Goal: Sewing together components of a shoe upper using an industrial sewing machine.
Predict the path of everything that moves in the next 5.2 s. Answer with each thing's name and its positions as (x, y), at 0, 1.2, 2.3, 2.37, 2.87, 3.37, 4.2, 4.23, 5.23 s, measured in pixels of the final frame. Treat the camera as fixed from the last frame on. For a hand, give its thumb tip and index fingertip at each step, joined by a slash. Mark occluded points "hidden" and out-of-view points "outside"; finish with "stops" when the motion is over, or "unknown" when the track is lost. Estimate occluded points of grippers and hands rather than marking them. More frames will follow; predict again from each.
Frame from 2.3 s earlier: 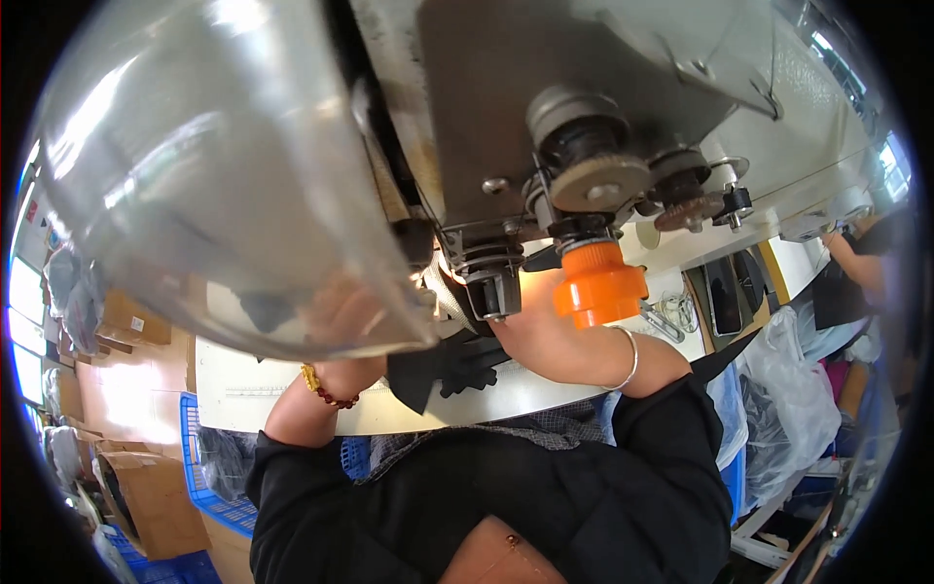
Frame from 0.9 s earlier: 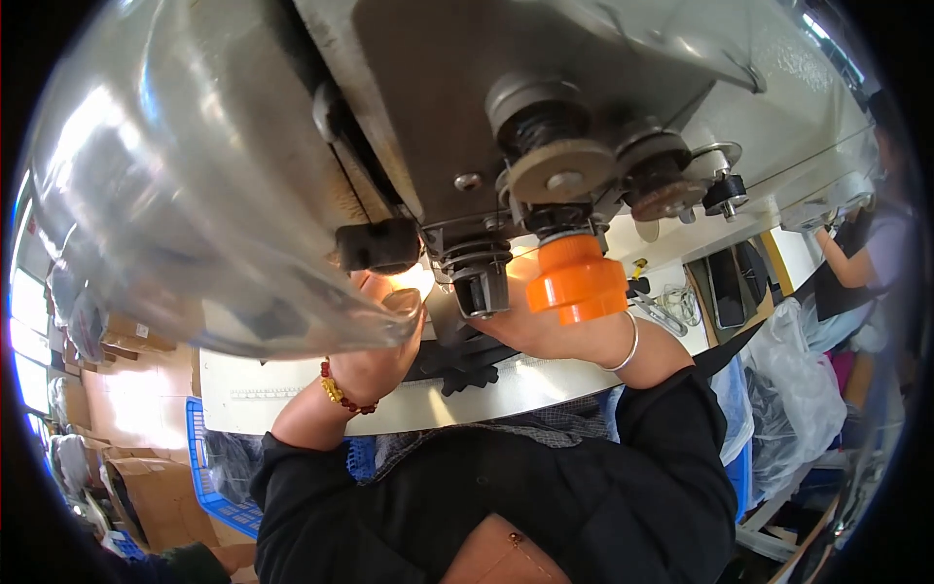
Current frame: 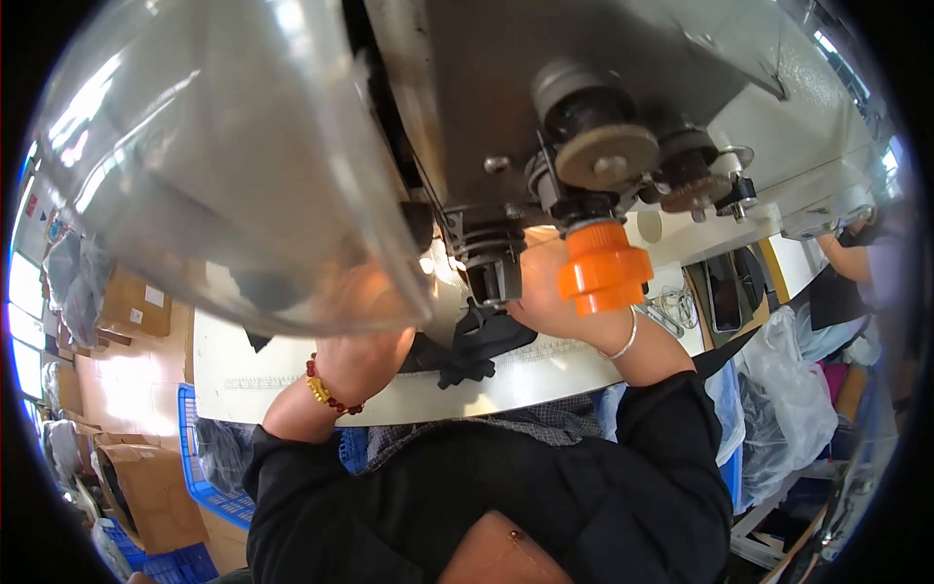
black shoe upper piece with half-moon patch: (445, 307) (453, 298) (441, 287) (441, 287) (442, 267) (357, 307) (245, 362) (244, 361) (246, 370)
left hand: (416, 305)/(416, 280) (417, 299)/(433, 280) (410, 284)/(411, 268) (408, 287)/(409, 269) (411, 271)/(407, 265) (340, 191)/(338, 174) (291, 342)/(288, 334) (292, 344)/(289, 335) (290, 359)/(287, 350)
right hand: (484, 293)/(495, 283) (478, 291)/(482, 279) (491, 276)/(467, 263) (498, 274)/(472, 260) (488, 279)/(468, 260) (496, 303)/(500, 300) (492, 310)/(495, 305) (492, 311)/(496, 305) (374, 449)/(363, 446)

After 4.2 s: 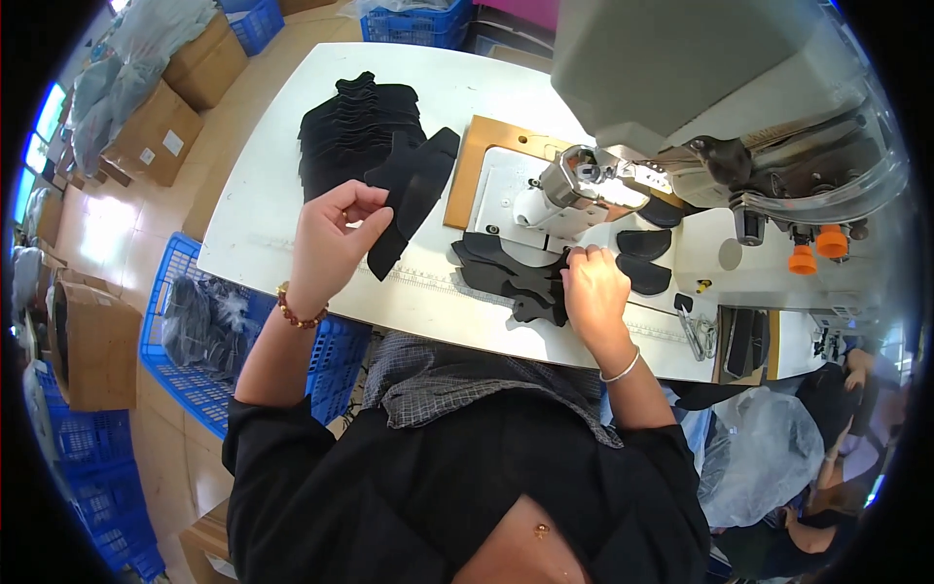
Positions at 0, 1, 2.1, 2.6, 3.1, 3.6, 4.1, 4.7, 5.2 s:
black shoe upper piece with half-moon patch: (412, 190) (420, 200) (618, 277) (603, 277) (408, 175) (417, 185) stops
long notched black shoe panel: hidden hidden hidden hidden (519, 263) (519, 263) (537, 271) stops
black half-moon patch: (644, 276) (644, 276) (644, 276) (644, 276) (644, 276) (644, 276) (633, 268) (641, 241) (645, 240)
left hand: (388, 214)/(387, 203) (377, 229)/(377, 218) (539, 257)/(540, 251) (521, 258)/(523, 253) (339, 176)/(338, 175) (338, 171)/(334, 166) (488, 263)/(503, 250) (474, 242)/(483, 236) (482, 234)/(488, 230)
right hand: (571, 268)/(578, 264) (420, 362)/(411, 355) (624, 268)/(608, 278) (615, 268)/(595, 280) (580, 288)/(564, 277) (606, 303)/(599, 295) (638, 292)/(646, 275) (629, 282)/(646, 274) (630, 281)/(645, 272)

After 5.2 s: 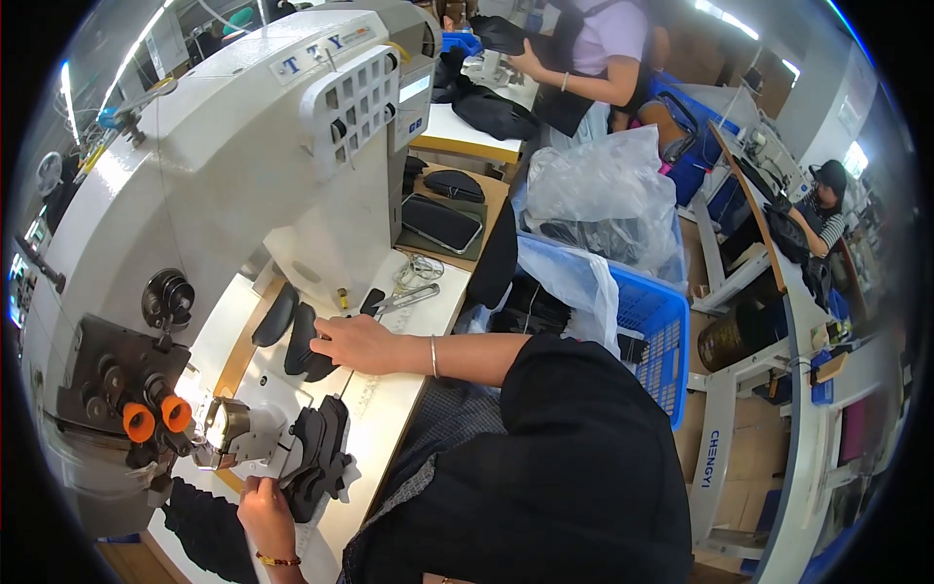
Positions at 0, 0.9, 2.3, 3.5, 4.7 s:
long notched black shoe panel: (306, 453) (268, 470) (274, 454) (277, 446) (272, 484)
black half-moon patch: (301, 342) (273, 437) (254, 435) (267, 430) hidden
left hand: (274, 491)/(271, 486) (235, 472)/(229, 465) (245, 477)/(232, 464) (247, 459)/(236, 445) (235, 475)/(216, 464)
right hand: (338, 363)/(329, 350) (269, 406)/(239, 421) (253, 427)/(263, 410) (263, 402)/(277, 385) (270, 425)/(259, 423)

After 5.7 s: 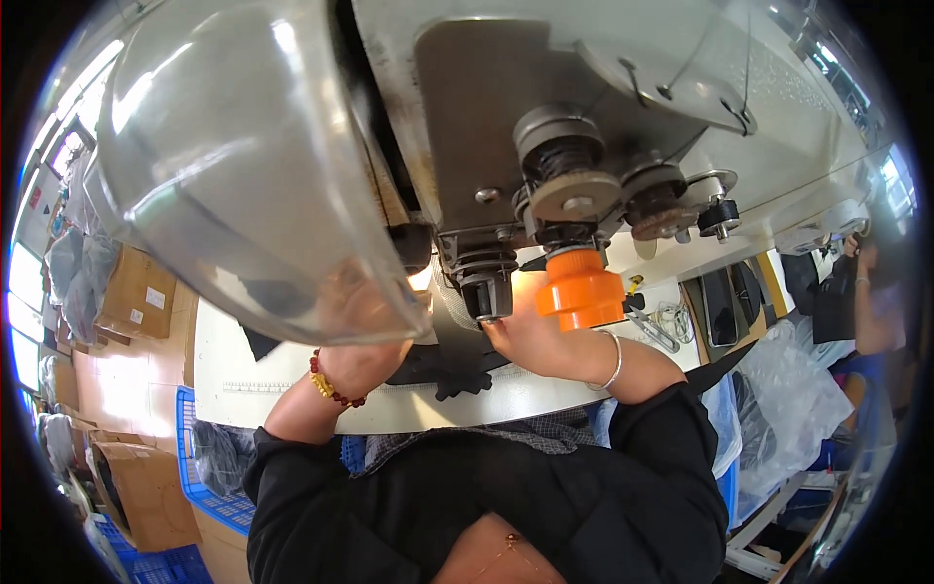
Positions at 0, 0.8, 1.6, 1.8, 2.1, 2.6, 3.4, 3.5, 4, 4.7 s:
long notched black shoe panel: (458, 339) (449, 332) (440, 323) (450, 336) (455, 332) (442, 318) (421, 313) (418, 313) (415, 309) (314, 325)
left hand: (416, 312)/(408, 298) (412, 322)/(408, 304) (399, 322)/(400, 298) (419, 325)/(424, 310) (419, 324)/(430, 312) (424, 320)/(424, 302) (410, 303)/(411, 287) (409, 306)/(411, 288) (409, 302)/(412, 279) (357, 186)/(375, 176)
right hand: (479, 312)/(471, 310) (480, 320)/(461, 309) (492, 290)/(503, 290) (484, 292)/(505, 293) (480, 299)/(494, 290) (470, 314)/(467, 299) (480, 302)/(453, 287) (479, 301)/(453, 286) (480, 293)/(455, 277) (576, 273)/(590, 276)

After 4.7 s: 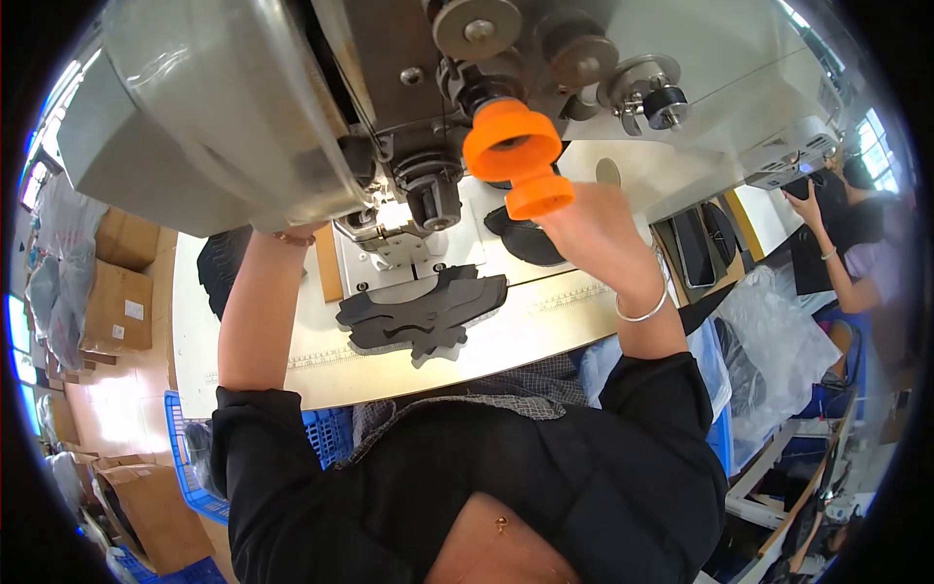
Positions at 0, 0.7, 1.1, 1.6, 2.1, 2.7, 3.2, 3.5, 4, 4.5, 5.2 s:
long notched black shoe panel: (278, 281) (247, 303) (232, 303) stops
long notched black shoe panel: (409, 304) (409, 304) (409, 304) (419, 307) (378, 285) (417, 280) (424, 271) (433, 276) (434, 273) (424, 274) (450, 291)
black half-moon patch: (531, 242) (532, 245) (537, 249) (501, 258) (432, 235) (405, 234) (408, 236) hidden hidden hidden hidden
left hand: (318, 151)/(335, 140) (237, 311)/(237, 311) (272, 297)/(267, 292) (374, 316)/(373, 306) (348, 296)/(358, 278) (372, 275)/(366, 262) (369, 273)/(371, 253) (370, 271)/(374, 258) (372, 273)/(378, 254) (375, 274)/(383, 243) (389, 262)/(385, 246)
right hand: (543, 216)/(558, 218) (548, 265)/(552, 238) (547, 260)/(553, 244) (515, 252)/(505, 244) (460, 230)/(473, 222) (440, 247)/(468, 243) (443, 244)/(488, 237) (465, 232)/(493, 236) (470, 229)/(491, 229) (451, 249)/(486, 240) (459, 269)/(453, 260)

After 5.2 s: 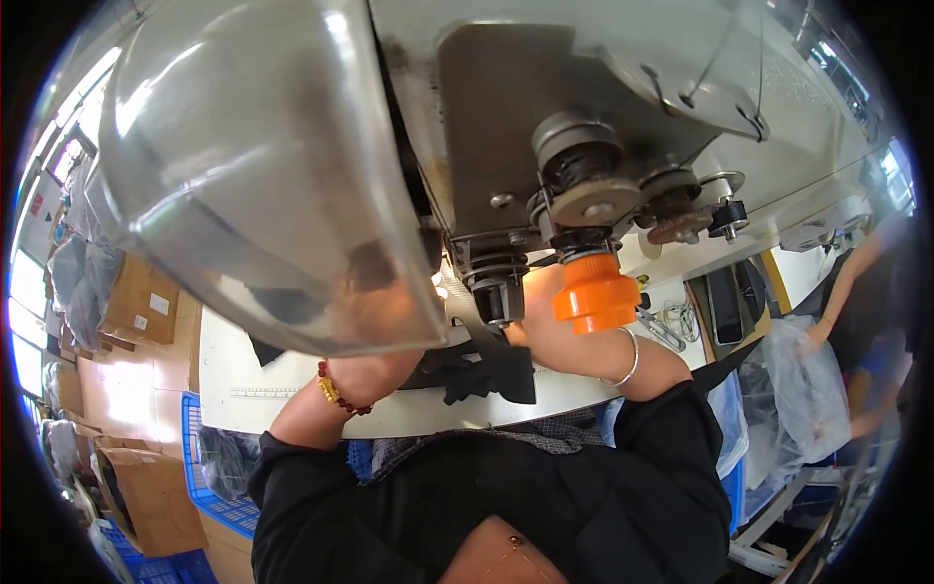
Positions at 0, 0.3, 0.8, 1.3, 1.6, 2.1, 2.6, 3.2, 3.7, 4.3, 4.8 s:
long notched black shoe panel: (489, 345) (465, 345) (469, 359) (463, 341) (455, 328) (452, 325) (452, 319) (463, 331) (465, 322) (447, 314) (458, 304)
left hand: (431, 311)/(429, 296) (419, 308)/(415, 289) (426, 318)/(423, 311) (406, 319)/(411, 299) (419, 326)/(401, 285) (424, 311)/(422, 313) (418, 317)/(397, 299) (430, 316)/(439, 311) (436, 315)/(450, 303) (417, 297)/(424, 276) (413, 298)/(412, 284)
right hand: (500, 325)/(495, 317) (490, 320)/(479, 318) (497, 324)/(504, 318) (498, 332)/(500, 318) (483, 326)/(504, 305) (479, 328)/(469, 318) (472, 323)/(464, 303) (493, 286)/(507, 294) (485, 311)/(482, 295) (486, 309)/(469, 294) (488, 294)/(469, 280)

